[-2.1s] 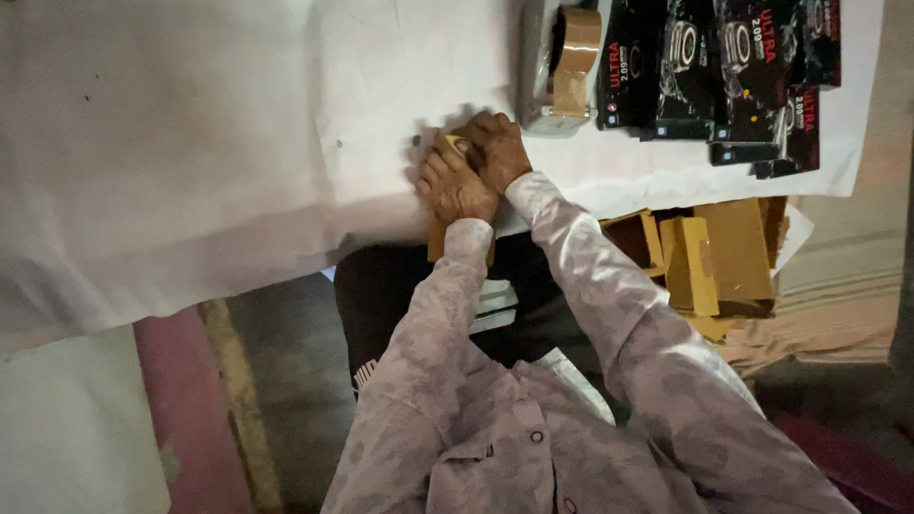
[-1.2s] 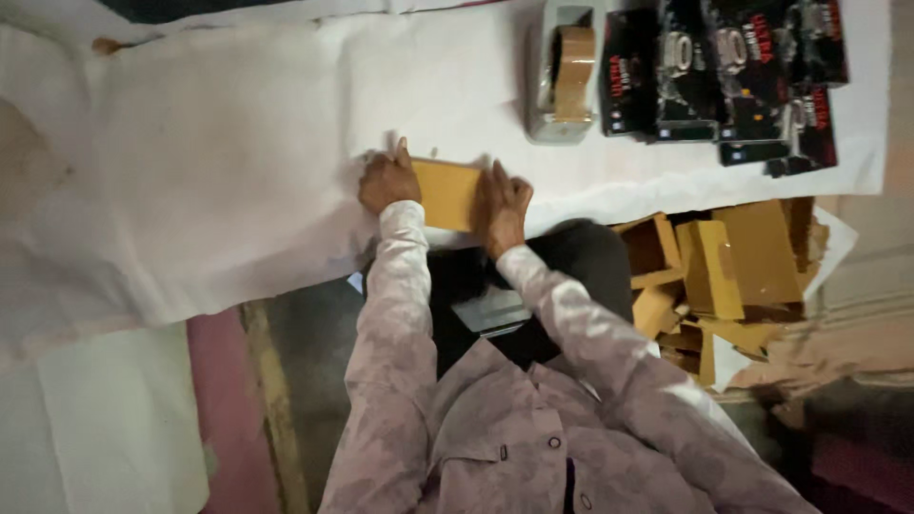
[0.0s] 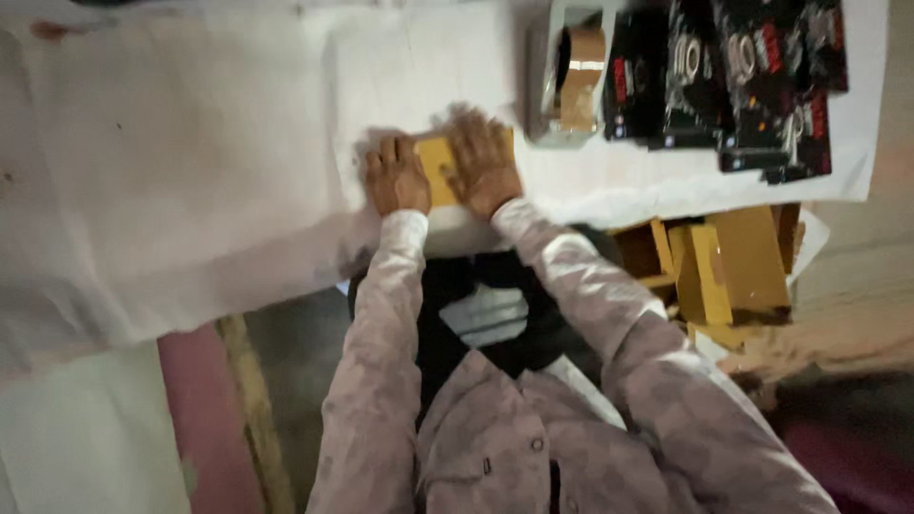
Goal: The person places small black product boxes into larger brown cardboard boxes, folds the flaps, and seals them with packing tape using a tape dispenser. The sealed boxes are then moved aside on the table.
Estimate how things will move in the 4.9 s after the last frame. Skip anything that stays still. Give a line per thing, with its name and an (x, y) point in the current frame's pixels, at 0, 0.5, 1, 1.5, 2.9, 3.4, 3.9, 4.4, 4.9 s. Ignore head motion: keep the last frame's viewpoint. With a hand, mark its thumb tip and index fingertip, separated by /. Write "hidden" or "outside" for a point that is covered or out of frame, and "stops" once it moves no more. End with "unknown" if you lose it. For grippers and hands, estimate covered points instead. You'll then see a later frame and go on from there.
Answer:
sealed brown cardboard box: (448, 168) (450, 169) (443, 178) (449, 150) (444, 147) (440, 143) (448, 155) stops
left hand: (418, 158)/(410, 143) (390, 146)/(360, 139) (407, 183)/(396, 158) (406, 153)/(397, 123) (433, 127)/(419, 118) (422, 121)/(408, 116) (453, 203)/(424, 117) (452, 199)/(428, 109) (450, 196)/(427, 111)
right hand: (445, 164)/(453, 116) (509, 120)/(509, 113) (468, 181)/(487, 138) (425, 147)/(437, 106) (442, 139)/(467, 100) (441, 113)/(453, 100) (457, 203)/(446, 121) stops

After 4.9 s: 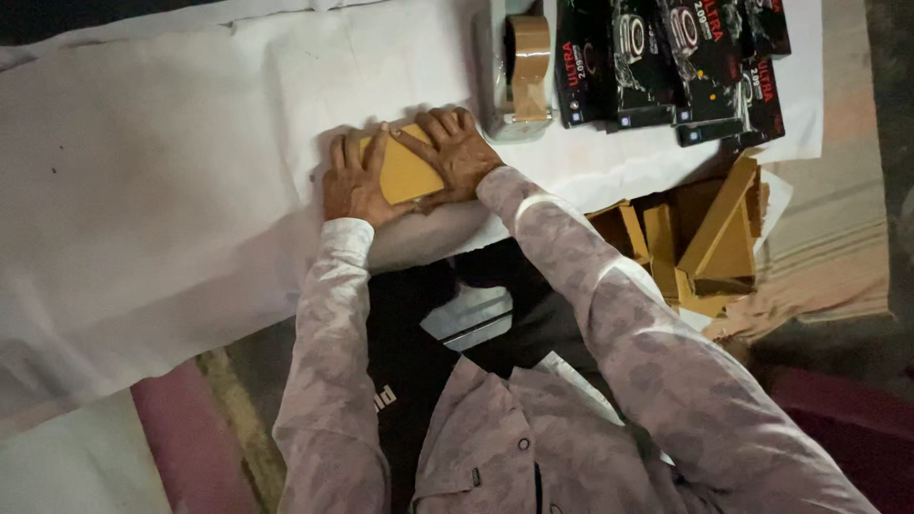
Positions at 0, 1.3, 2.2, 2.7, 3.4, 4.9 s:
sealed brown cardboard box: (407, 163) (403, 165) (413, 167) (684, 243) (796, 308) hidden
left hand: (416, 210)/(381, 128) (415, 209)/(380, 128) (419, 226)/(386, 159) (450, 298)/(416, 273) (378, 301)/(359, 289) (411, 208)/(390, 187)
right hand: (424, 216)/(398, 131) (419, 219)/(393, 134) (420, 196)/(444, 136) (729, 272)/(725, 271) (790, 319)/(783, 319) (522, 175)/(541, 144)

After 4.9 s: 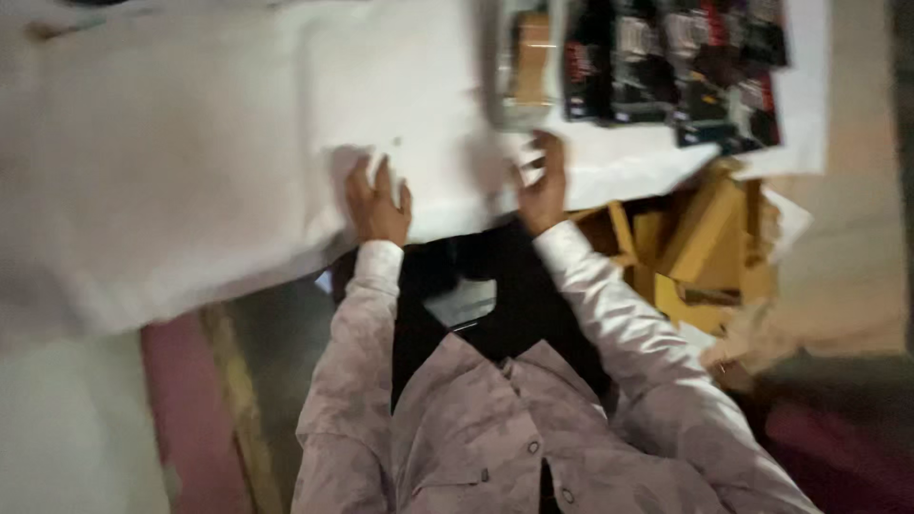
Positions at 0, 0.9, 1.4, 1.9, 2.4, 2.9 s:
open brown cardboard box: hidden hidden (429, 185) (371, 158) (397, 132) (396, 161)
black and white smartwatch box: (700, 46) (700, 46) (700, 46) (689, 32) outside (466, 94)
left hand: (401, 187)/(383, 163) (443, 167)/(423, 144) (391, 168)/(396, 159) (402, 165)/(397, 156) (352, 118)/(368, 124) (358, 114)/(376, 112)
right hand: (515, 166)/(536, 136) (677, 240)/(745, 230) (518, 202)/(557, 143) outside outside (532, 77)/(540, 42)

